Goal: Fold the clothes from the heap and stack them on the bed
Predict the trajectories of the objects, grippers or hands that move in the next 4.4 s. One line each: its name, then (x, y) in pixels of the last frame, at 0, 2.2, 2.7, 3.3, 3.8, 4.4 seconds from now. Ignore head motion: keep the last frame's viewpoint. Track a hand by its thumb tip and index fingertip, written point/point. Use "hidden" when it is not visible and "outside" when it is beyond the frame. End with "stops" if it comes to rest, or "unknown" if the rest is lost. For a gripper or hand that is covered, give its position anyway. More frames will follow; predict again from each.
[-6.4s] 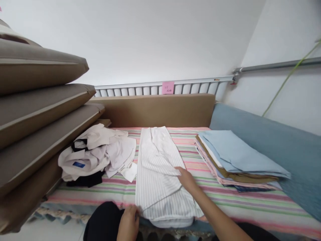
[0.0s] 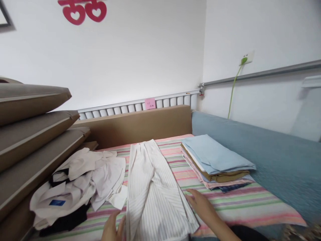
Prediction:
white pinstriped shirt: (153, 194) (149, 166) (152, 182) (152, 181) (155, 189) (155, 200)
right hand: (187, 196)/(184, 192) (152, 141)/(153, 140) (164, 166)/(161, 167) (164, 162)/(161, 162) (163, 175)/(162, 168) (196, 213)/(185, 198)

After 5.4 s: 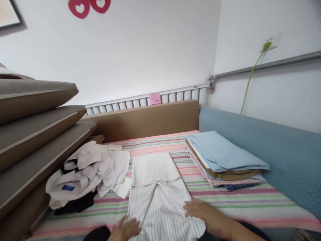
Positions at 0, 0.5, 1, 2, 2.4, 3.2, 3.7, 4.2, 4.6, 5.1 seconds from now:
white pinstriped shirt: (160, 197) (155, 176) (155, 180) (155, 173) (155, 174) (151, 191) (151, 183) (153, 182) stops
left hand: (133, 240)/(141, 230) (134, 172)/(137, 175) unknown
right hand: (195, 224)/(185, 217) (173, 167)/(171, 168) (171, 159)/(170, 163) (164, 174)/(163, 167) (174, 167)/(175, 163) (171, 216)/(170, 211) (180, 183)/(180, 182) (181, 184)/(177, 183) (177, 186)/(173, 185) (179, 185)/(176, 186)

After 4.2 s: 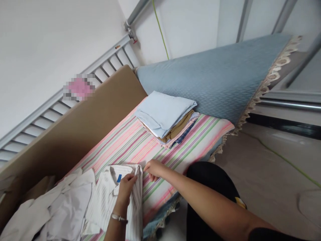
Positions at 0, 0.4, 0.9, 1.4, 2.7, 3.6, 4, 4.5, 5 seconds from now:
left hand: (136, 176)/(136, 179) (140, 176)/(139, 180) (140, 178)/(141, 180) (135, 177)/(136, 179) (135, 177)/(137, 177) (134, 175)/(136, 181) (134, 176)/(136, 177) (134, 175)/(137, 172) (135, 175)/(138, 174)
right hand: (146, 171)/(142, 173) (143, 177)/(139, 180) (145, 172)/(143, 176) (147, 179)/(145, 181) (143, 193)/(139, 195) (142, 171)/(140, 175) (140, 172)/(138, 177) (140, 184)/(135, 179) unknown

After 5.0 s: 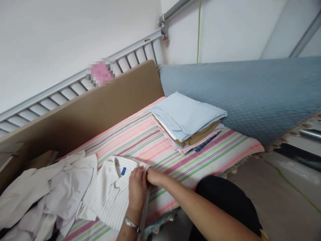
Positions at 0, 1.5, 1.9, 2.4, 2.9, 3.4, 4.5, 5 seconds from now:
white pinstriped shirt: (118, 194) (121, 194) (125, 194) (127, 196) (127, 199) (144, 202) (140, 191) (137, 158)
left hand: (144, 173)/(147, 172) (142, 192)/(142, 178) (153, 198)/(148, 181) (98, 221)/(96, 220) (104, 210)/(104, 211) (112, 223)/(111, 208) (114, 183)/(112, 187) unknown

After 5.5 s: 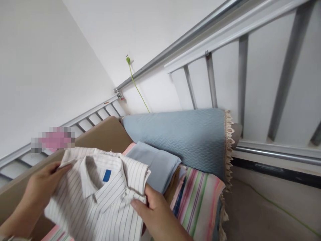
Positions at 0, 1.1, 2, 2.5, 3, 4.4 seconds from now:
white pinstriped shirt: (98, 204) (154, 179) (154, 176) (150, 171) stops
right hand: (134, 200)/(127, 182) (169, 167)/(171, 164) (184, 165)/(185, 164) (130, 191)/(130, 180) (132, 195)/(131, 182) unknown

